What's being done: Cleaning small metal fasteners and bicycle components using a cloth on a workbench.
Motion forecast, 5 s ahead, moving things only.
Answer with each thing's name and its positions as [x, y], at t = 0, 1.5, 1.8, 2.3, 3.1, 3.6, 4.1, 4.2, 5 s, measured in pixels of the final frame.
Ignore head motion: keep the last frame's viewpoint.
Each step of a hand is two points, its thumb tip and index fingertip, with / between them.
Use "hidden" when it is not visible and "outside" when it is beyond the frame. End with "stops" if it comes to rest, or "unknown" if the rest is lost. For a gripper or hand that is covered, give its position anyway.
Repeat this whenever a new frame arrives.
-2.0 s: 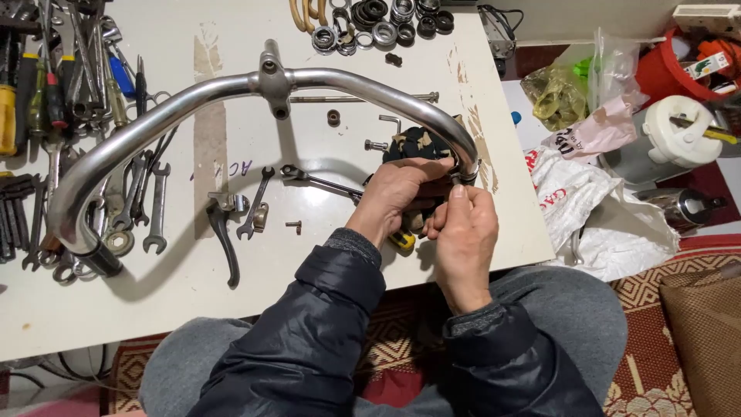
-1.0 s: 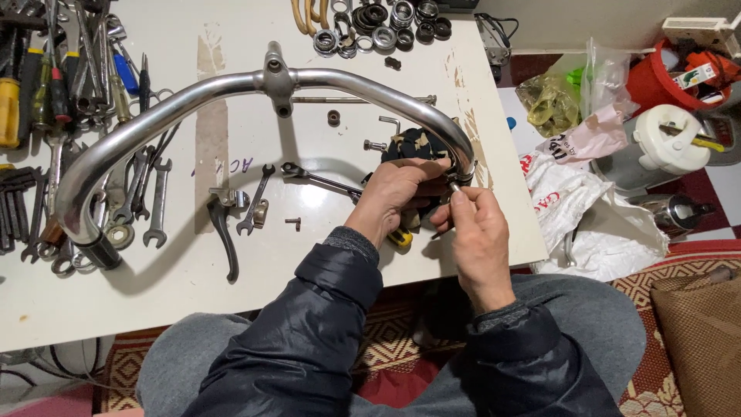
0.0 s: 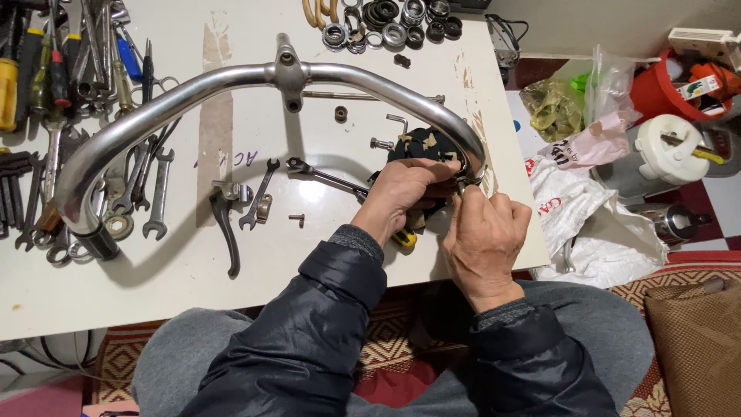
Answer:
L-shaped metal socket wrench: [461, 191] [450, 228] [467, 198] [452, 222] [458, 219] [455, 224] [469, 206] stops
right hand: [455, 192]/[462, 196] [467, 190]/[454, 200] [458, 192]/[462, 192] [473, 189]/[463, 197] [461, 196]/[456, 203] [478, 194]/[456, 197] [457, 203]/[463, 204] stops

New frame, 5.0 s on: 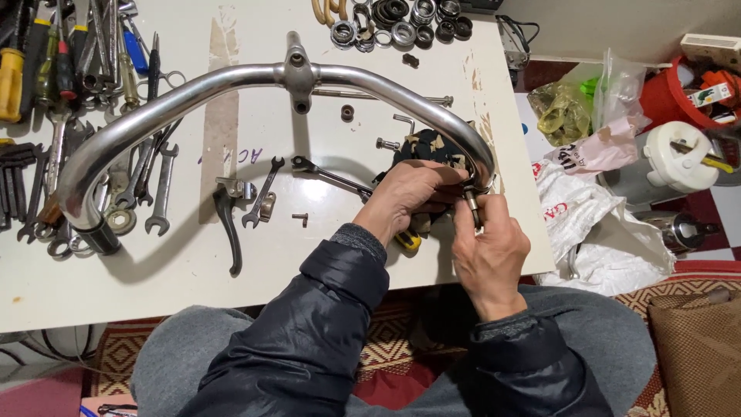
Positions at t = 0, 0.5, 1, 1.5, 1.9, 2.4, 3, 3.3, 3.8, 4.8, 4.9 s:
L-shaped metal socket wrench: [474, 208] [459, 230] [470, 205] [462, 230] [461, 227] [467, 202] [459, 232] [459, 231] [473, 208] [466, 202] [470, 206]
right hand: [459, 203]/[468, 207] [472, 202]/[470, 206] [463, 212]/[461, 211] [483, 206]/[466, 206] [481, 203]/[461, 201] [461, 203]/[469, 202] [482, 205]/[467, 205] [470, 204]/[463, 207] [466, 214]/[467, 215] [461, 204]/[471, 201] [460, 208]/[466, 206]

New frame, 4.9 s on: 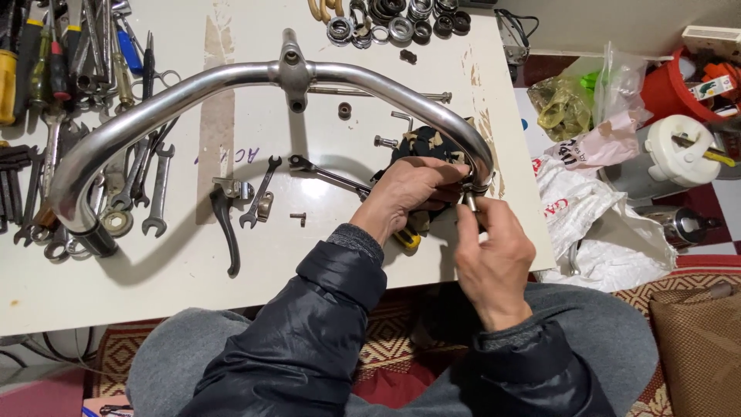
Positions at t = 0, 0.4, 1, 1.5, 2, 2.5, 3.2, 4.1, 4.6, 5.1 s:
L-shaped metal socket wrench: [471, 204] [458, 233] [472, 202] [459, 231] [460, 230] [460, 231] [461, 232] [461, 235] [455, 239] [467, 206]
right hand: [461, 206]/[467, 203] [479, 203]/[471, 207] [467, 202]/[474, 204] [479, 201]/[473, 205] [485, 202]/[467, 204] [484, 203]/[465, 204] [483, 201]/[471, 205] [484, 204]/[467, 205] [474, 205]/[469, 212] [459, 206]/[466, 206]

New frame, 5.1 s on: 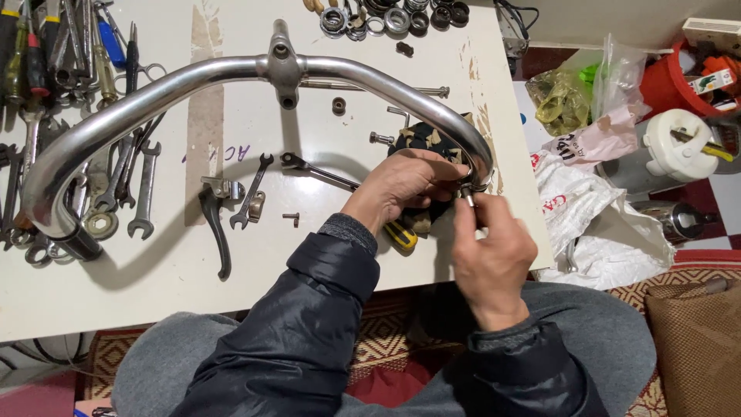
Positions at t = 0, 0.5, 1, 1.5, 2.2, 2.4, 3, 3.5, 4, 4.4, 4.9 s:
L-shaped metal socket wrench: [469, 200] [462, 237] [460, 230] [467, 199] [459, 230] [471, 200] [459, 234] [460, 232] [475, 203] [460, 233] [470, 199]
right hand: [461, 201]/[468, 200] [469, 203]/[472, 204] [484, 200]/[476, 207] [460, 198]/[465, 198] [481, 199]/[473, 206] [464, 201]/[475, 198] [469, 201]/[474, 201] [469, 200]/[475, 201] [467, 206]/[475, 206] [478, 200]/[480, 204] [461, 201]/[471, 202]

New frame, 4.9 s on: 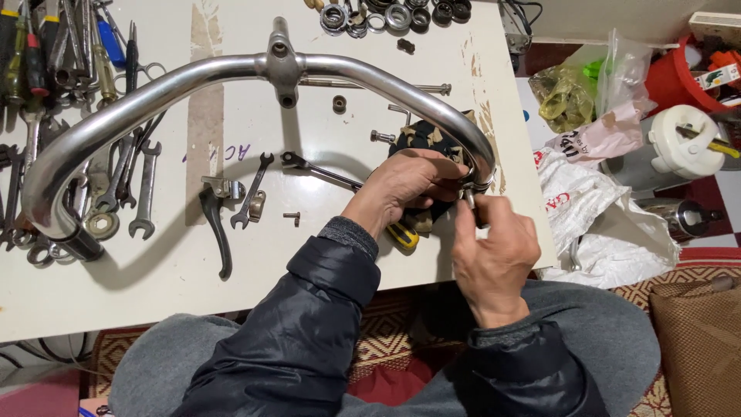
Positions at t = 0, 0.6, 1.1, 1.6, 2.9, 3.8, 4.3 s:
L-shaped metal socket wrench: [469, 199] [458, 236] [474, 201] [475, 204] [460, 238] [461, 237] [476, 200]
right hand: [460, 202]/[470, 202] [467, 204]/[476, 203] [465, 202]/[476, 204] [470, 206]/[480, 205] [485, 198]/[483, 204] [468, 203]/[479, 203] [468, 202]/[481, 202]

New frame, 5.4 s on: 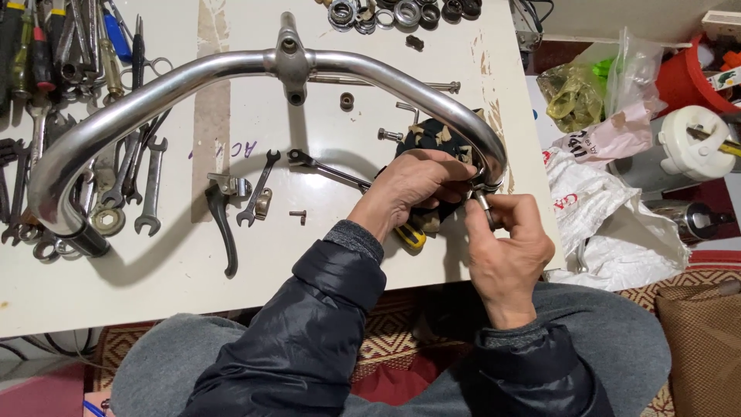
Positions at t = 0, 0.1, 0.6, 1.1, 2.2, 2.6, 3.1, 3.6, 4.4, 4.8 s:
L-shaped metal socket wrench: [485, 210] [483, 203] [466, 240] [475, 205] hidden hidden [399, 248] stops
right hand: [473, 203]/[486, 200] [472, 204]/[486, 201] [479, 202]/[487, 201] [470, 207]/[478, 208] [372, 262]/[392, 279] [396, 260]/[392, 249] [493, 188]/[469, 205] [477, 188]/[477, 199] stops

